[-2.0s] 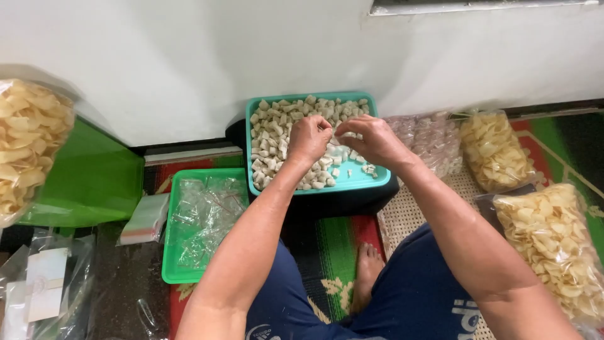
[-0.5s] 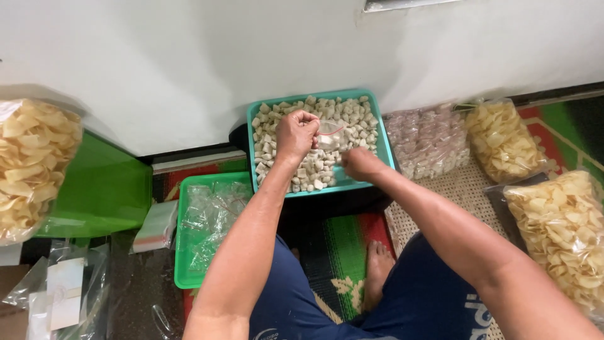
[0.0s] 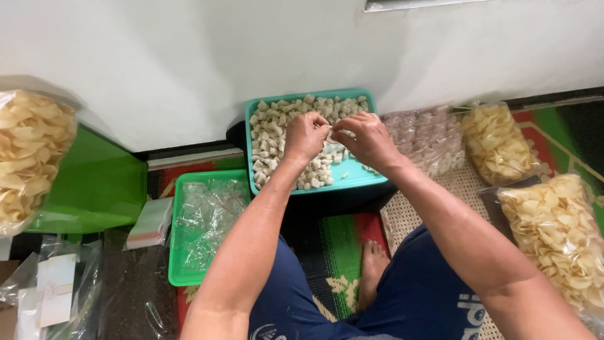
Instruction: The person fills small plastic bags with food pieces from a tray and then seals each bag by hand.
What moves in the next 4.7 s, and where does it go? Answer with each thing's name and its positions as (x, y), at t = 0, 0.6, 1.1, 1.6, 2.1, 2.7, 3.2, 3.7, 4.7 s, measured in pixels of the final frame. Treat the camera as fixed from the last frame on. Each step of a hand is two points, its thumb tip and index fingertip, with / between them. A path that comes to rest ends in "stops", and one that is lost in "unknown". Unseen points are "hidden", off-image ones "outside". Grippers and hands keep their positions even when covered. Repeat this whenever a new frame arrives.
right hand: (333, 136)/(333, 130) (344, 136)/(343, 127) (329, 180)/(333, 175) (346, 120)/(346, 112) (331, 135)/(328, 129) (333, 133)/(334, 127) (342, 126)/(339, 123) (327, 182)/(329, 179) (341, 137)/(339, 131)

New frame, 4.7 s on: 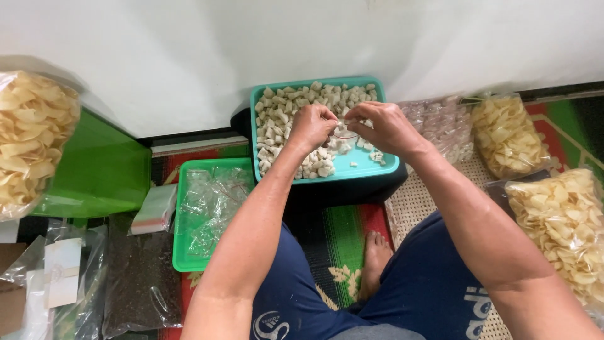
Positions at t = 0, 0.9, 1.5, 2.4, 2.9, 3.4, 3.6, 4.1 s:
small clear zip bag: (342, 138) (342, 138) (348, 111) (352, 111) (355, 109) (346, 122) (343, 126) (333, 127)
left hand: (333, 125)/(337, 123) (335, 123)/(339, 120) (355, 125)/(346, 119) (353, 118)/(351, 109) (363, 131)/(357, 118) (350, 106)/(346, 101) (352, 109)/(349, 107) (337, 100)/(336, 102)
right hand: (349, 126)/(347, 119) (349, 130)/(343, 128) (359, 117)/(360, 111) (358, 109)/(362, 106) (361, 98)/(368, 79) (351, 114)/(351, 106) (344, 116)/(347, 108) (352, 116)/(355, 114)

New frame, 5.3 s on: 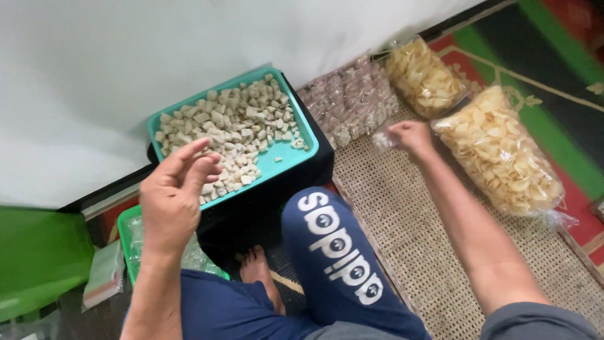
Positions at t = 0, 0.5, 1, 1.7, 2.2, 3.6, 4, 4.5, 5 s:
small clear zip bag: (382, 141) (347, 158) (337, 159) hidden hidden hidden hidden hidden hidden
small clear zip bag: hidden hidden hidden hidden hidden (176, 272) (128, 241) (202, 144) (221, 166)
left hand: (209, 159)/(207, 139) (235, 147)/(228, 126) (237, 149)/(229, 126) (98, 144)/(120, 140) (164, 237)/(171, 237) (190, 269)/(186, 275) (140, 251)/(133, 249) (199, 154)/(193, 150) (228, 149)/(221, 149)
right hand: (389, 129)/(391, 128) (349, 149)/(347, 153) (335, 161)/(337, 154) (357, 140)/(356, 139) (267, 141)/(263, 132) (295, 174)/(293, 168) (273, 184)/(271, 176) (227, 123)/(221, 119) (234, 138)/(232, 138)

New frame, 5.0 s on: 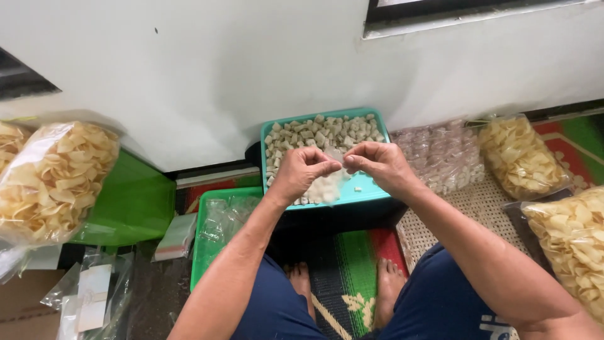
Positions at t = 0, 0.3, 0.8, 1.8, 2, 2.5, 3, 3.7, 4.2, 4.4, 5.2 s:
small clear zip bag: (329, 178) (326, 185) (329, 194) (327, 193) (331, 188) (339, 183) (341, 178) (343, 179) (338, 174) (333, 170) (329, 168)
left hand: (342, 165)/(334, 164) (343, 166)/(338, 167) (344, 178)/(342, 175) (341, 181)/(340, 173) (351, 169)/(331, 165) (348, 165)/(339, 165) (339, 178)/(331, 180) (334, 179)/(334, 183) (329, 171)/(329, 176) (321, 167)/(326, 171) (320, 164)/(318, 168)
right hand: (348, 158)/(344, 158) (345, 159)/(340, 157) (346, 164)/(343, 168) (346, 182)/(343, 170) (345, 170)/(349, 164) (346, 173)/(346, 167) (343, 170)/(344, 172) (348, 174)/(346, 168) (360, 148)/(358, 146) (377, 170)/(378, 162) (383, 151)/(374, 136)

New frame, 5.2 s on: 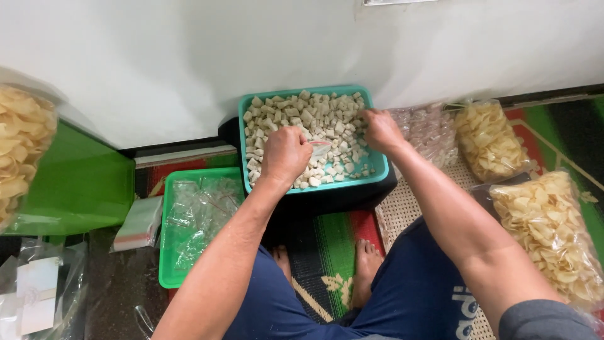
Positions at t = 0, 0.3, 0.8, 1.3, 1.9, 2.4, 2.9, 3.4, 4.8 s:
small clear zip bag: (319, 151) (322, 151) (327, 151) (329, 151) (332, 147) (334, 148) (334, 149) (331, 147) (331, 140)
handful of pale food pieces: hidden hidden hidden (348, 131) (340, 136) (334, 136) hidden hidden hidden
left hand: (309, 147)/(307, 151) (312, 147)/(310, 151) (314, 144)/(315, 147) (318, 141)/(320, 143) (322, 136)/(328, 137) (324, 139)/(330, 139) (322, 138)/(328, 140) (321, 134)/(324, 137) (315, 131)/(320, 135)
right hand: (368, 133)/(360, 117) (357, 147)/(345, 136) (337, 166)/(339, 150) (352, 140)/(347, 122) (340, 141)/(327, 124) (342, 135)/(331, 127) (335, 142)/(335, 134) (336, 147)/(332, 148) (345, 155)/(343, 151)

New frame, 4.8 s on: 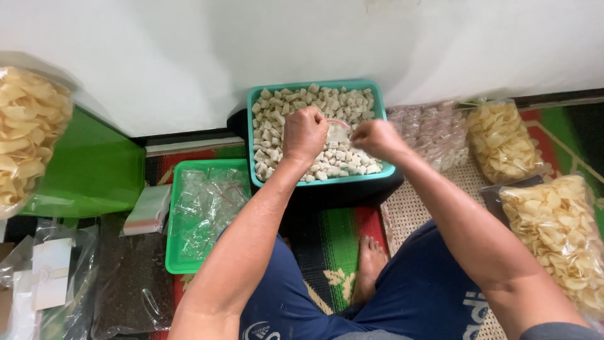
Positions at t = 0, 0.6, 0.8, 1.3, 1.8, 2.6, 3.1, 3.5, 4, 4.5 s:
left hand: (322, 124)/(326, 128) (328, 126)/(332, 131) (327, 126)/(332, 130) (322, 124)/(327, 128) (322, 125)/(327, 129) (327, 128)/(331, 131) (328, 127)/(331, 130) (327, 125)/(331, 127) (327, 127)/(333, 125) (348, 136)/(342, 128)
right hand: (351, 149)/(349, 145) (344, 129)/(337, 125) (349, 141)/(334, 135) (358, 148)/(360, 143) (350, 158)/(347, 152) (343, 133)/(337, 121) (343, 132)/(341, 121) (344, 132)/(342, 124) (345, 135)/(339, 130) (352, 115)/(353, 109)

